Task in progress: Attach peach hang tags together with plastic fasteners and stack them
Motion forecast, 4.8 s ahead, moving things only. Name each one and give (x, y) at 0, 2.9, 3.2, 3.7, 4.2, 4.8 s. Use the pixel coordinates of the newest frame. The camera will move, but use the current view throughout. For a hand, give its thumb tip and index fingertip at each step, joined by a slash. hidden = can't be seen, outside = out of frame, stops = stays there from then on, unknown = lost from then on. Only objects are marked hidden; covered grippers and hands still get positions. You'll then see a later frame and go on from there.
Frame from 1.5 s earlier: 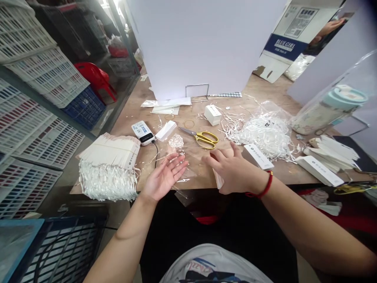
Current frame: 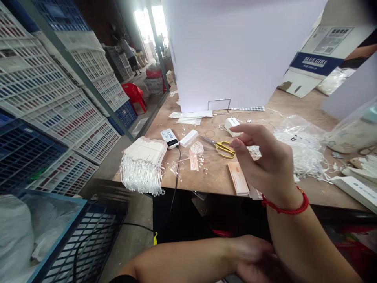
bunch of peach hang tags: hidden (185, 190) (191, 192) (191, 186) (193, 191) (190, 185)
right hand: (237, 144)/(232, 133) (186, 207)/(182, 167) (184, 208)/(182, 163) (186, 202)/(179, 162) (190, 204)/(178, 166) (197, 171)/(194, 167)

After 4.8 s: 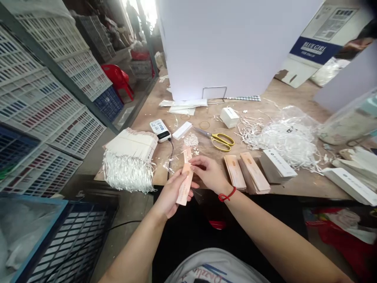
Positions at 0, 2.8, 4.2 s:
bunch of peach hang tags: (185, 184) (179, 186) (176, 169)
left hand: (189, 172)/(191, 173) (177, 168)/(188, 172) (182, 160)/(183, 158)

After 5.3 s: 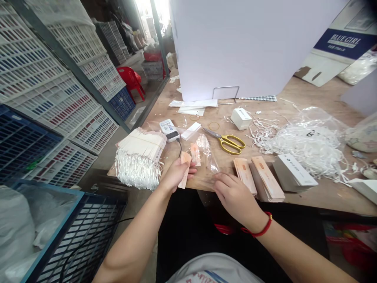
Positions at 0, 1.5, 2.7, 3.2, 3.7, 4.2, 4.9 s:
bunch of peach hang tags: (184, 170) (157, 169) (168, 173) (168, 167) (170, 165) (166, 165) (167, 165)
clear plastic bag of small fasteners: (204, 152) (197, 156) (189, 151) (189, 150) (193, 149) (190, 152) (185, 148)
left hand: (191, 161)/(192, 159) (168, 168)/(167, 162) (174, 172)/(178, 167) (173, 167)/(178, 161) (176, 164)/(180, 157) (173, 165)/(174, 157) (174, 165)/(177, 159)
right hand: (217, 186)/(213, 189) (229, 187)/(225, 187) (189, 154)/(191, 143) (188, 148)/(190, 146) (193, 148)/(191, 146) (192, 150)/(187, 146) (187, 150)/(188, 148)

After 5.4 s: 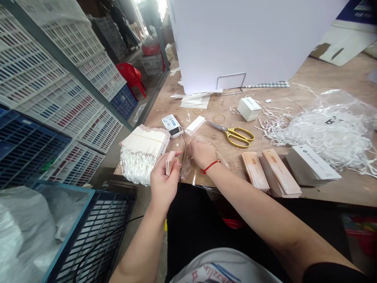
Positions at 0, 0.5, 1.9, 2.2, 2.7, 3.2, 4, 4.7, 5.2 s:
bunch of peach hang tags: (170, 163) hidden (198, 173) (211, 185) (213, 189) (215, 192) stops
clear plastic bag of small fasteners: (190, 145) (190, 147) (196, 152) (195, 149) (194, 150) (192, 147) (191, 147) stops
right hand: (192, 144)/(194, 146) (191, 141)/(194, 143) (198, 139)/(194, 144) (203, 159)/(199, 164) (191, 146)/(188, 146) (194, 157)/(185, 153) (199, 155)/(193, 150) (191, 153)/(189, 150) (195, 150)/(191, 145)

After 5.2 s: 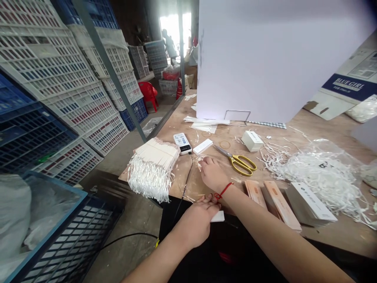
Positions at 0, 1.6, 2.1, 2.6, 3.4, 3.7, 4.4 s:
bunch of peach hang tags: (217, 216) (204, 177) (208, 178) (208, 178) (210, 177) (209, 177) (203, 165)
clear plastic bag of small fasteners: (199, 164) hidden hidden hidden hidden hidden (208, 160)
left hand: (208, 218)/(224, 207) (204, 162)/(212, 162) (215, 171)/(212, 164) (213, 169)/(212, 166) (216, 171)/(212, 165) (216, 170)/(213, 165) (214, 168)/(209, 162)

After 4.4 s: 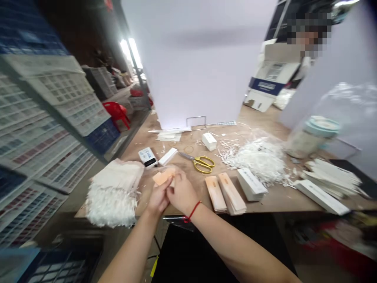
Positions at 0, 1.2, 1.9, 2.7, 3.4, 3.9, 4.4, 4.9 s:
bunch of peach hang tags: (164, 177) (171, 186) (171, 186) (173, 188) (175, 190) (174, 189) (175, 187) (177, 187)
left hand: (174, 178)/(171, 173) (174, 176)/(174, 173) (177, 180)/(178, 174) (178, 180)/(179, 175) (177, 180)/(178, 177) (177, 179)/(178, 179) (175, 180)/(176, 177) (177, 180)/(177, 174)
right hand: (171, 185)/(173, 170) (217, 184)/(216, 178) (175, 209)/(170, 199) (206, 207)/(211, 193) (215, 204)/(207, 187) (183, 202)/(182, 200) (178, 189)/(180, 184) (179, 184)/(182, 182)

